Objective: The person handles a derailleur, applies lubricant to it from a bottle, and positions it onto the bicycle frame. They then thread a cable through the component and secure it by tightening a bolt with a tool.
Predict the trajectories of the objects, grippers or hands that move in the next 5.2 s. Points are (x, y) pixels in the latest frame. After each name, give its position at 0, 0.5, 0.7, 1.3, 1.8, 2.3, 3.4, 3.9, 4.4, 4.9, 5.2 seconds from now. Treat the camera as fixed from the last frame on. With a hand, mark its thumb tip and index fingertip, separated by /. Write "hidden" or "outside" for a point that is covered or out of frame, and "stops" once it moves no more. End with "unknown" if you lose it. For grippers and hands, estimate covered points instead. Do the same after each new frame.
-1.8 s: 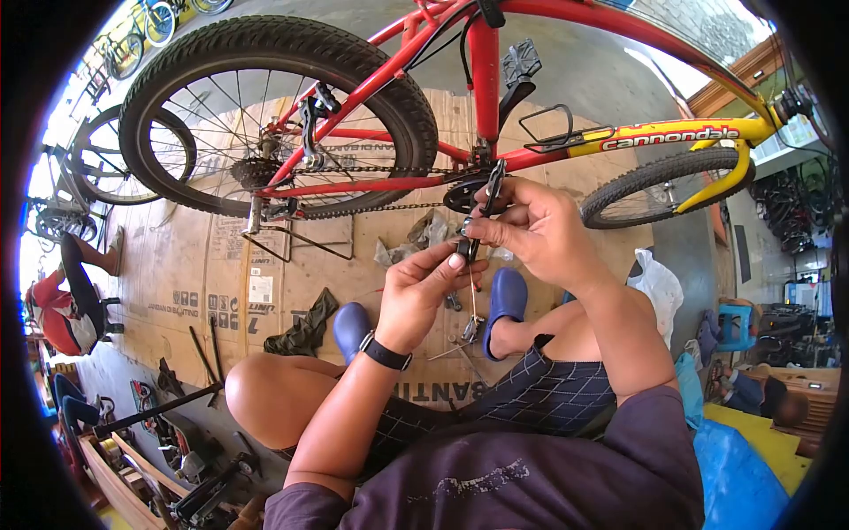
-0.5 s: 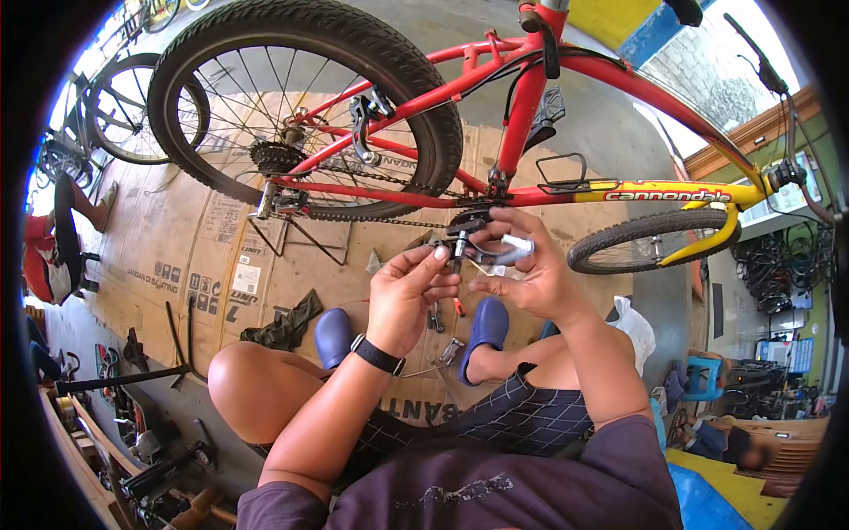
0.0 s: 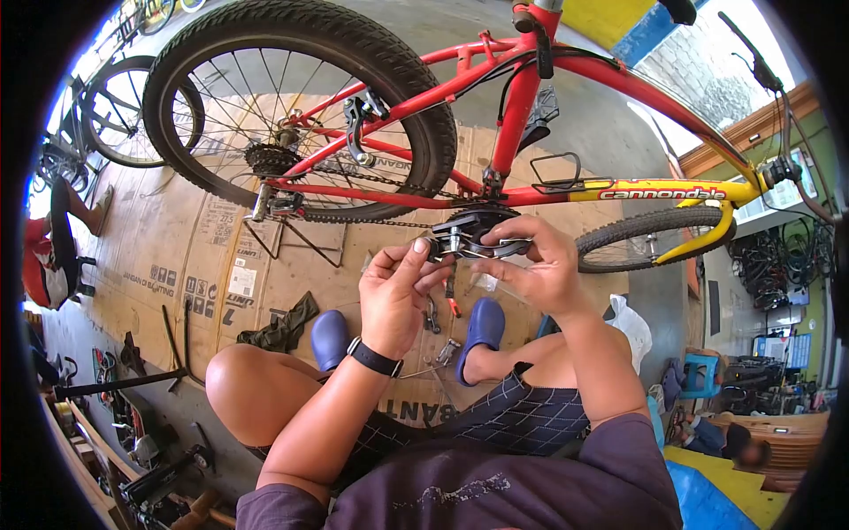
left hand: (417, 244)/(417, 248) (415, 244)/(413, 250) (412, 244)/(412, 249) (406, 244)/(411, 237) (441, 264)/(429, 235) (442, 268)/(429, 239) (446, 274)/(438, 245) (450, 275)/(447, 246) (448, 274)/(446, 244) (426, 253)/(437, 235) (429, 250)/(453, 258)
right hand: (484, 270)/(495, 237) (486, 274)/(487, 253) (486, 271)/(489, 256) (477, 274)/(472, 232) (510, 255)/(498, 214) (517, 251)/(491, 237) (513, 273)/(475, 250) (515, 237)/(477, 243) (511, 262)/(479, 249) (505, 252)/(471, 242) (523, 229)/(481, 223)

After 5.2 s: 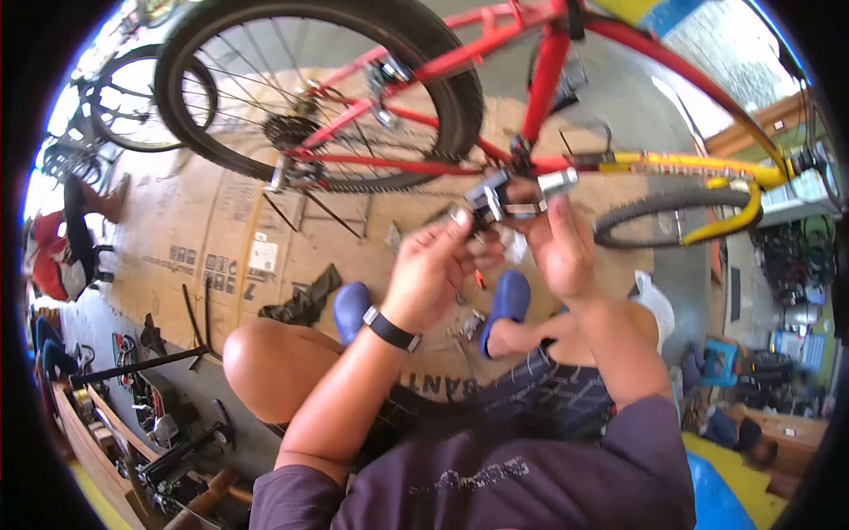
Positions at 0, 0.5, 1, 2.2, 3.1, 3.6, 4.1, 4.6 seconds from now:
black and silver brake arm: (511, 203) (413, 182) (444, 185) (378, 180) (475, 250) (503, 272) stops
green oil bottle with red nozzle: hidden (460, 267) (460, 267) (408, 284) (700, 29) outside hidden hidden
left hand: (458, 217)/(483, 226) (387, 206)/(408, 197) (419, 209)/(425, 196) (364, 150)/(405, 143) (534, 288)/(532, 267) (551, 303)/(554, 302) (553, 294)/(556, 297) (553, 293)/(556, 298)
right hand: (558, 196)/(513, 189) (519, 383)/(522, 363) (481, 349)/(478, 345) (411, 297)/(421, 273) (692, 15)/(690, 17) outside outside outside

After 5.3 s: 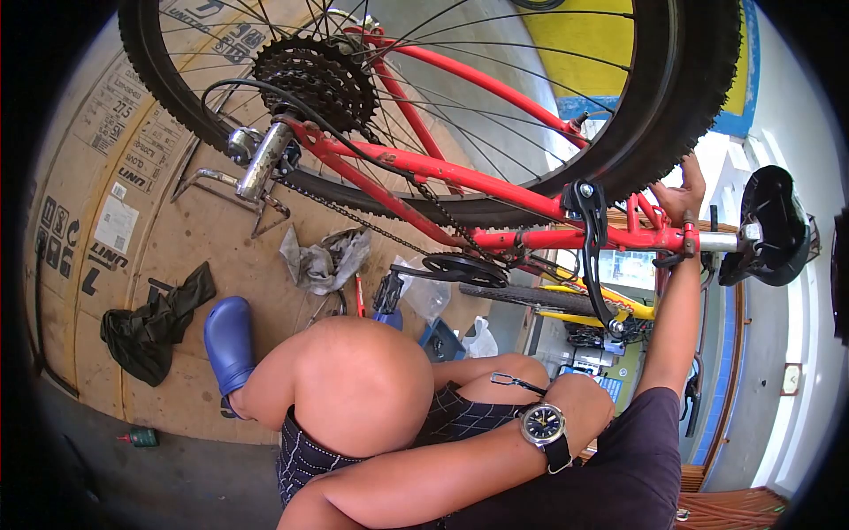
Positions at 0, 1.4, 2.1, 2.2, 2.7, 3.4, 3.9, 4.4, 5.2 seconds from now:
black and silver brake arm: (521, 384) (599, 374) (530, 384) (532, 381) (527, 376) (528, 374) (526, 373) (528, 374) (521, 366)
green oil bottle with red nozzle: hidden (688, 321) (615, 370) (610, 371) (602, 367) stops
left hand: (586, 422)/(580, 419) (611, 387)/(600, 348) (529, 385)/(547, 364) (527, 384)/(548, 363) (520, 380)/(540, 360) (521, 380)/(539, 359) (520, 379)/(537, 358) (521, 380)/(539, 359) (530, 378)/(518, 357)
right hand: (652, 170)/(666, 141) (693, 322)/(693, 312) (603, 374)/(630, 367) (597, 375)/(624, 368) (591, 372)/(615, 366) (591, 371)/(615, 366) (590, 370)/(616, 369) (591, 371)/(615, 369) (594, 366)/(622, 363)

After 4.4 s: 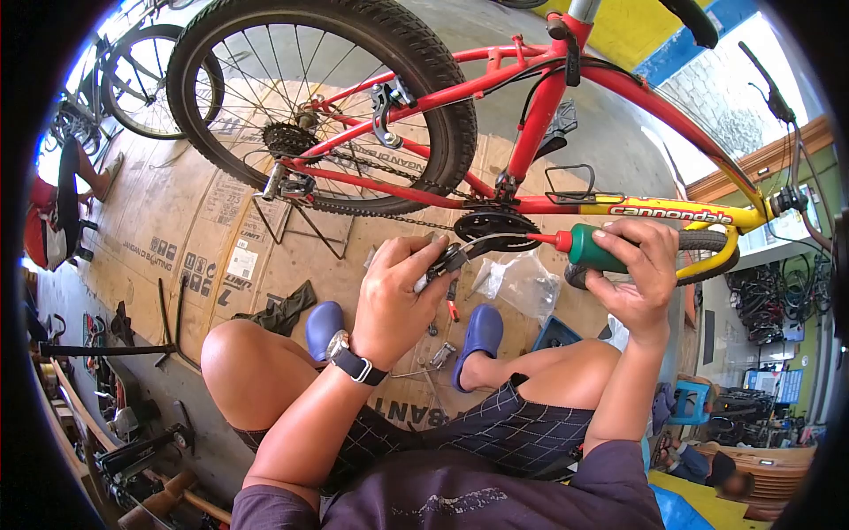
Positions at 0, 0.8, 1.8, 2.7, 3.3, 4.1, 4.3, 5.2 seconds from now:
black and silver brake arm: (444, 262) (441, 257) (436, 276) (423, 281) (343, 232) (443, 226) (439, 228) (664, 206)
green oil bottle with red nozzle: (598, 248) (602, 245) (594, 251) (588, 240) (416, 343) hidden hidden hidden
left hand: (446, 274)/(444, 239) (454, 269)/(444, 253) (425, 246)/(443, 253) (422, 232)/(437, 240) (321, 202)/(329, 184) (421, 232)/(417, 198) (436, 240)/(428, 207) (461, 336)/(450, 269)
right hand: (599, 270)/(602, 238) (600, 261)/(612, 227) (596, 267)/(600, 235) (583, 257)/(599, 211) (425, 355)/(411, 334) (478, 241)/(443, 211) (465, 241)/(436, 186) (675, 186)/(657, 159)

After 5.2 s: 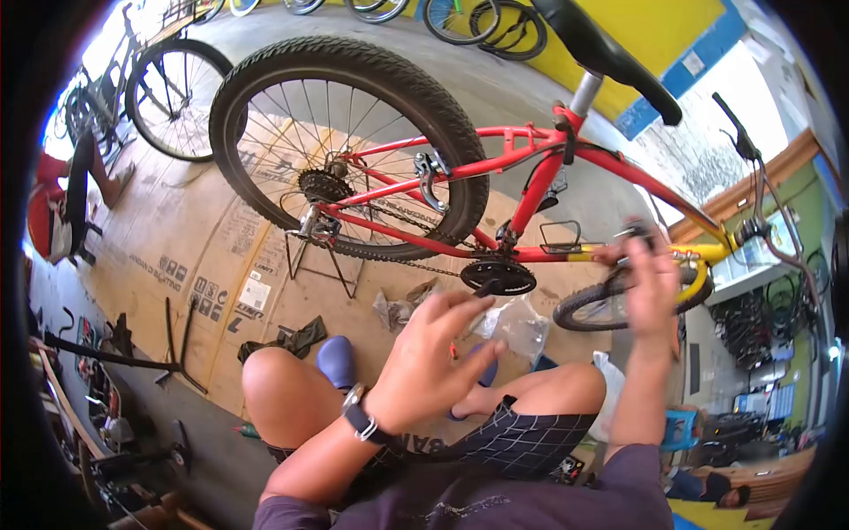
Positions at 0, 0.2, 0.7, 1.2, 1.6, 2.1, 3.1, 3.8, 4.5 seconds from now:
black and silver brake arm: (629, 254) (687, 158) (549, 91) (462, 94) (463, 105) (459, 120) (460, 114) (461, 120) (442, 116)
left hand: (497, 345)/(490, 300) (437, 356)/(452, 316) (415, 162)/(407, 134) (435, 156)/(423, 142) (433, 164)/(406, 129) (425, 190)/(399, 132) (426, 185)/(403, 133) (426, 185)/(405, 134) (424, 181)/(403, 123)
right hand: (636, 241)/(625, 222) (674, 159)/(675, 146) (542, 101)/(544, 93) (465, 101)/(462, 94) (456, 109)/(455, 104) (450, 111)/(451, 107) (454, 105)/(458, 105) (455, 109)/(459, 110) (465, 107)/(464, 104)

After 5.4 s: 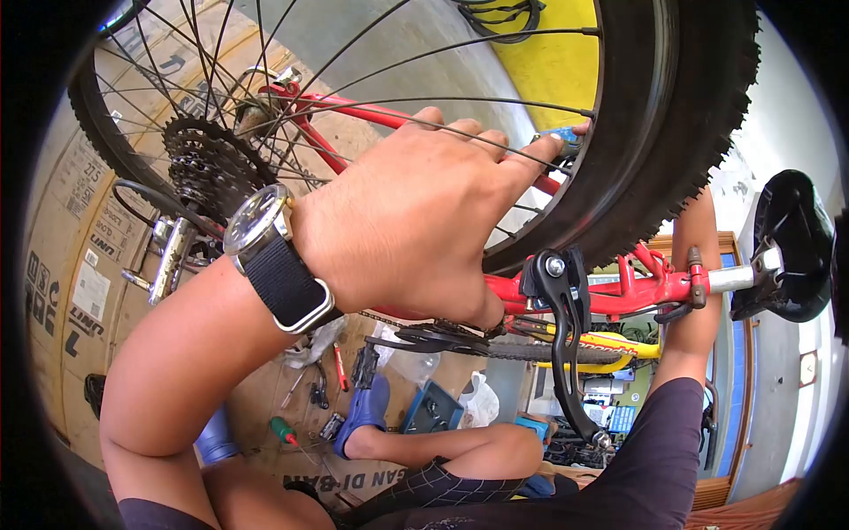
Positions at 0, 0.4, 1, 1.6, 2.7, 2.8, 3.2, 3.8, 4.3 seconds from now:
black and silver brake arm: (562, 154) (562, 152) (556, 156) (563, 156) (561, 150) (559, 156) (552, 155) (558, 149) (591, 115)
left hand: (483, 271)/(535, 132) (477, 275)/(537, 136) (491, 283)/(512, 122) (480, 286)/(527, 130) (481, 270)/(525, 144) (482, 267)/(523, 146) (481, 275)/(513, 142) (474, 280)/(513, 154) (473, 281)/(478, 170)

